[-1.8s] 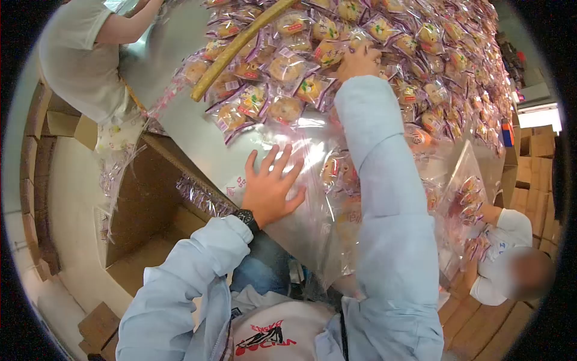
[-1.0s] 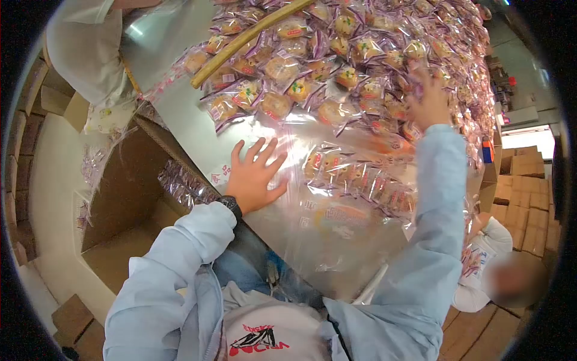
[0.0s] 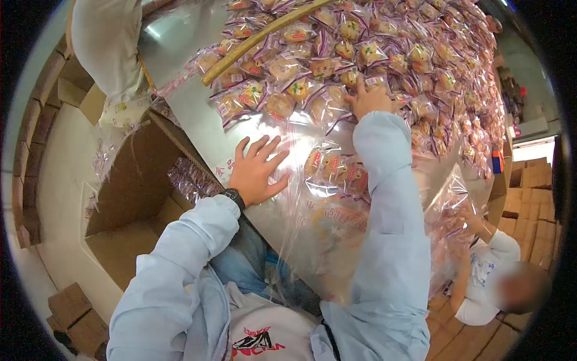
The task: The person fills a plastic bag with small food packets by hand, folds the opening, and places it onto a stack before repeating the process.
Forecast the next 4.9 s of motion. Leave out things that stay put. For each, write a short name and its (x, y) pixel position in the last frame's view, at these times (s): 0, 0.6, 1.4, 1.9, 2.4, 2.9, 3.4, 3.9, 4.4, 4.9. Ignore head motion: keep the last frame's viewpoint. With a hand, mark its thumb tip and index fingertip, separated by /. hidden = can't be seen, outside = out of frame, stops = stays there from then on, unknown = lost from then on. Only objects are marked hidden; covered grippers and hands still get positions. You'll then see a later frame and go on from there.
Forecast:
large clear plastic bag: (335, 208) (335, 208) (335, 208) (335, 208) (346, 227) (344, 240) (347, 244) (343, 247) (340, 230) (340, 230)
bunch of purple-edged cake packets: (374, 87) (370, 86) (440, 94) (442, 262) (355, 341) (316, 303) (335, 275) (345, 261) (346, 255) hidden
left hand: (285, 175)/(286, 152) (283, 175)/(286, 151) (282, 174)/(284, 153) (274, 181)/(270, 176) (295, 275)/(309, 272) (302, 281)/(305, 277) (313, 294)/(316, 293) (308, 301)/(313, 296) (278, 206)/(278, 196) (281, 186)/(280, 182)
right hand: (343, 97)/(363, 75) (354, 99)/(359, 74) (427, 96)/(438, 72) (443, 275)/(467, 260) (349, 348)/(363, 323) (317, 319)/(332, 294) (327, 287)/(340, 267) (352, 264)/(368, 250) (351, 258)/(368, 246) (338, 234)/(357, 221)

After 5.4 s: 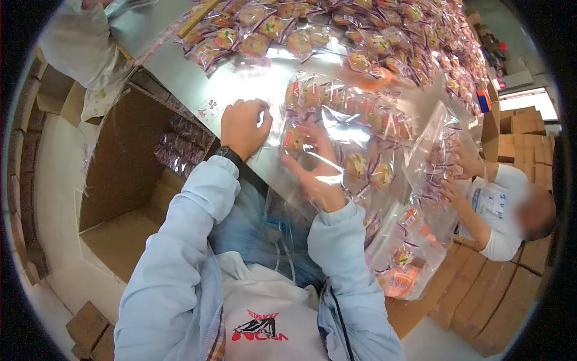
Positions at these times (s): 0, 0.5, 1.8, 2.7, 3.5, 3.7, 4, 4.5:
purple-edged cake packet: (298, 140) (296, 150) (291, 153) (310, 149) (301, 146) (308, 148) (290, 155) (287, 143)
right hand: (283, 162)/(301, 130) (290, 167)/(298, 139) (289, 179)/(305, 151) (300, 163)/(323, 144) (301, 162)/(321, 133) (298, 152)/(318, 128) (290, 166)/(297, 136) (287, 165)/(298, 135)

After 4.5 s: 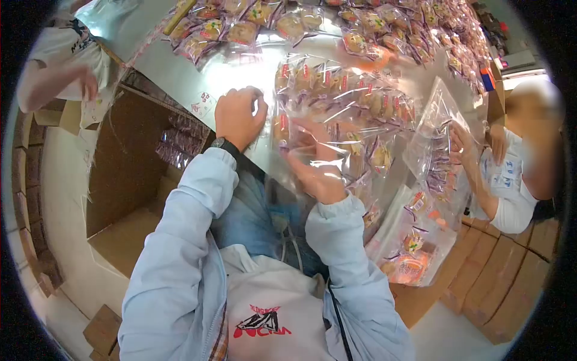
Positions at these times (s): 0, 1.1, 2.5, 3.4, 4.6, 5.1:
large clear plastic bag: (334, 135) (334, 135) (333, 124) (331, 125) (329, 120) (329, 120)
purple-edged cake packet: (283, 131) (269, 120) stops
purple-edged cake packet: (353, 152) (353, 152) (336, 147) hidden hidden hidden
purple-edged cake packet: (380, 157) (380, 157) (380, 157) (380, 157) (351, 140) (338, 134)
left hand: (261, 100)/(259, 98) (285, 222)/(259, 157) (312, 179)/(281, 147) (295, 143)/(278, 131) (295, 145)/(279, 136) (295, 150)/(281, 139)
right hand: (285, 153)/(294, 121) (284, 150)/(299, 119) (311, 151)/(337, 115) (331, 204)/(346, 178) (333, 156)/(340, 135) (329, 153)/(341, 121)

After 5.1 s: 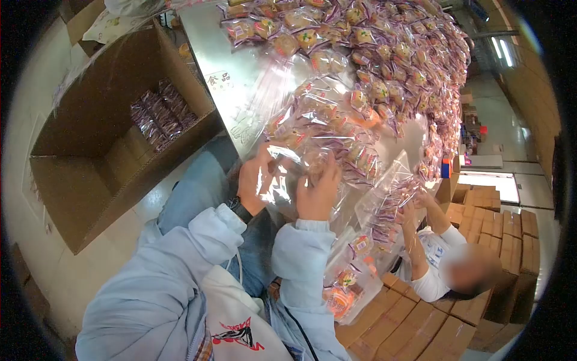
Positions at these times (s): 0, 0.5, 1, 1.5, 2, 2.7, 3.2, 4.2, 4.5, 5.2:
purple-edged cake packet: (317, 164) (324, 169) (324, 169) (329, 180) (318, 164) (315, 152) hidden hidden hidden hidden
left hand: (287, 161)/(279, 147) (293, 171)/(286, 159) (292, 172)/(287, 162) (297, 178)/(296, 162) (300, 166)/(294, 165) (308, 176)/(305, 160) (314, 172)/(305, 171) (315, 189)/(319, 172) (319, 183)/(329, 173) (314, 181)/(324, 173)
right hand: (306, 176)/(329, 154) (307, 188)/(329, 160) (321, 188)/(335, 169) (344, 172)/(341, 160) (306, 176)/(333, 157) (300, 186)/(325, 158) (306, 221)/(332, 206) (313, 187)/(331, 172) (319, 192)/(344, 180) (311, 217)/(337, 205)

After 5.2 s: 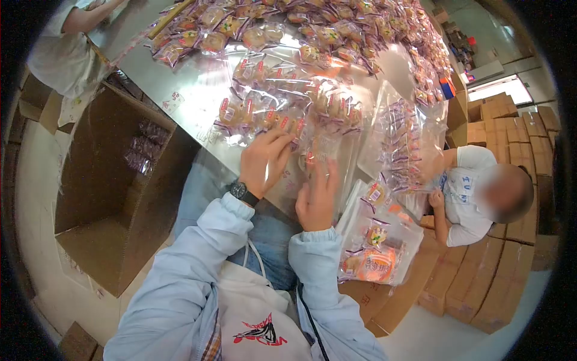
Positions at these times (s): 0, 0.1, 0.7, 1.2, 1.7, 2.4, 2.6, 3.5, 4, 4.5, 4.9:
purple-edged cake packet: (309, 162) (308, 162) (315, 161) (316, 150) (311, 142) (312, 136) (310, 134) (309, 132) (309, 128) (313, 129) (314, 129)
left hand: (286, 148)/(292, 136) (286, 148)/(291, 137) (288, 156)/(291, 142) (275, 146)/(273, 132) (271, 149)/(270, 134) (244, 153)/(217, 134) (229, 130)/(215, 124) (240, 136)/(218, 124) (276, 143)/(273, 122) (283, 136)/(277, 112) (258, 245)/(266, 237)
right hand: (302, 185)/(321, 162) (301, 181)/(326, 158) (318, 167)/(335, 155) (328, 146)/(330, 141) (297, 146)/(331, 128) (295, 146)/(327, 130) (292, 148)/(317, 129) (295, 148)/(323, 136) (302, 148)/(318, 140) (303, 150)/(325, 137) (295, 161)/(328, 147)

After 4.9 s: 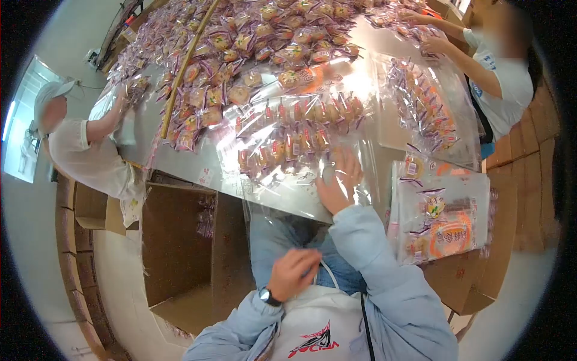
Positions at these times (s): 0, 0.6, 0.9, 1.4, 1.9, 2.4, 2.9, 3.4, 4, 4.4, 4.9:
large clear plastic bag: (305, 152) (304, 162) (303, 154) (277, 138) stops
handful of purple-edged cake packets: hidden hidden (292, 76) (294, 43) (291, 45) (281, 41) (280, 39) (276, 38) (266, 34) (265, 38) (319, 12)
left hand: (313, 262)/(315, 252) (261, 236)/(254, 222) (280, 210)/(264, 199) (286, 204)/(274, 198) (287, 204)/(276, 198) (285, 204)/(274, 200) (279, 204)/(269, 200) (272, 204)/(264, 201) (273, 204)/(266, 203) stops
right hand: (321, 176)/(342, 149) (343, 166)/(347, 143) (292, 91)/(302, 60) (291, 62)/(287, 37) (287, 62)/(287, 32) (268, 54)/(271, 23) (271, 59)/(273, 33) (265, 62)/(266, 29) (269, 57)/(253, 33) (273, 52)/(256, 39) (316, 19)/outside

